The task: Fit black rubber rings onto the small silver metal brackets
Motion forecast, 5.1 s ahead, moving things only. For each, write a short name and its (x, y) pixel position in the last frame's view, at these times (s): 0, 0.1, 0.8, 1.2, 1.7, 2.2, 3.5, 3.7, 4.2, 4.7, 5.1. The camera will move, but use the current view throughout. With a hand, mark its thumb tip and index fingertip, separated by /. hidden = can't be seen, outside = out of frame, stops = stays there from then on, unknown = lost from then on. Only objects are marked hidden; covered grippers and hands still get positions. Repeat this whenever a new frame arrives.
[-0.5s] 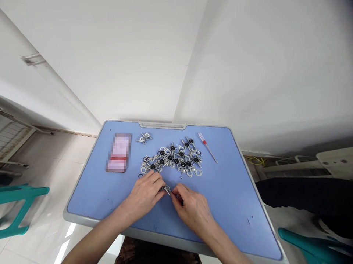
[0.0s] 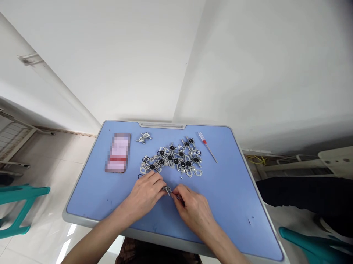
right hand: (178, 194)/(176, 197) (178, 194)/(176, 197) (176, 193)/(171, 191) (176, 193)/(171, 194) (175, 192)/(172, 193) (175, 192)/(173, 195) (177, 194)/(177, 200) (178, 195)/(178, 200) (180, 195)/(178, 200) (180, 196)/(178, 201) (178, 195)/(171, 190)

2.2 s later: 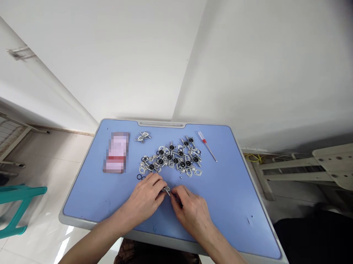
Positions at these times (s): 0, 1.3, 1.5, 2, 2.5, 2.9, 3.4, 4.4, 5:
small screwdriver with dark red handle: (176, 198) (180, 200) (181, 201) (181, 201) (181, 200) (182, 199) (181, 199) (197, 186) (187, 194)
left hand: (163, 189)/(167, 189) (164, 192)/(165, 194) (164, 193)/(166, 195) (165, 193)/(167, 194) (165, 194)/(169, 194) (164, 193)/(167, 195) (164, 193)/(165, 197) (168, 195)/(169, 195) (168, 194)/(168, 192)
right hand: (175, 193)/(173, 195) (177, 194)/(176, 200) (178, 195)/(177, 200) (179, 195)/(177, 200) (180, 196)/(177, 201) (177, 195)/(171, 190) (178, 196)/(171, 195) (185, 183)/(183, 184) (179, 196)/(178, 193)

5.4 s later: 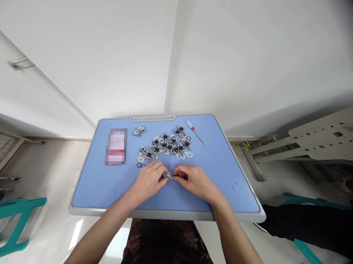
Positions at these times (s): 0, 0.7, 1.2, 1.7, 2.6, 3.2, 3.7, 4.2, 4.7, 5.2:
small screwdriver with dark red handle: (181, 175) (180, 177) (187, 169) (181, 161) (183, 162) (179, 171) (177, 168) (174, 165) (177, 165) (177, 166)
right hand: (175, 177)/(175, 178) (177, 177)/(178, 180) (179, 168)/(178, 170) (177, 159)/(176, 160) (182, 161)/(178, 162) (174, 171)/(173, 175) (173, 167)/(174, 173) (171, 171)/(171, 172) stops

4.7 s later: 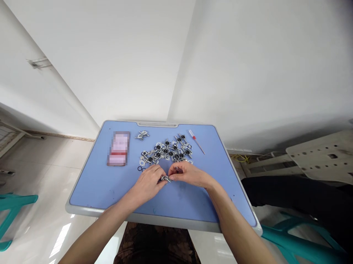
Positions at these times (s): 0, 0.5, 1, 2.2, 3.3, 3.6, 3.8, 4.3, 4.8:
right hand: (170, 177)/(169, 178) (172, 178)/(170, 179) (174, 179)/(171, 181) (177, 163)/(175, 170) (172, 174)/(171, 177) (172, 174)/(162, 168) (174, 175)/(163, 172) (173, 174)/(165, 168) (171, 171)/(166, 167)

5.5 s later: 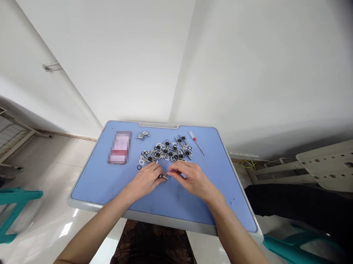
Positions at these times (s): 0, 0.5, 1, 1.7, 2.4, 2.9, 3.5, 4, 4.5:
small screwdriver with dark red handle: (173, 173) (171, 173) (169, 172) (169, 170) (171, 172) (170, 173) (179, 163) (191, 165) (182, 177)
left hand: (165, 178)/(162, 178) (166, 178)/(163, 176) (163, 176)/(162, 175) (163, 176)/(161, 176) (164, 176)/(161, 176) (160, 177)/(162, 177) (160, 179)/(166, 169) (163, 181)/(173, 169) (166, 179)/(167, 178)
right hand: (171, 171)/(171, 174) (170, 174)/(165, 176) (171, 171)/(164, 172) (168, 169)/(166, 169) (169, 172)/(167, 174) (171, 174)/(167, 174) (181, 160)/(179, 159) (189, 156)/(184, 154) (174, 180)/(177, 178)

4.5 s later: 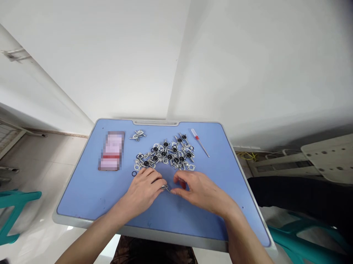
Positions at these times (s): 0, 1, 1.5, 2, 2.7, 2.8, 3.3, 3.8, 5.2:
small screwdriver with dark red handle: (183, 184) (175, 185) (174, 186) (174, 187) (183, 169) (181, 169) (184, 172) (181, 174) (176, 179)
right hand: (174, 188)/(177, 186) (172, 185)/(173, 189) (173, 186)/(174, 190) (175, 187)/(175, 190) (178, 165)/(176, 168) (177, 166)/(176, 168) (181, 168)/(177, 169) (179, 171)/(177, 173) (168, 180)/(166, 184)

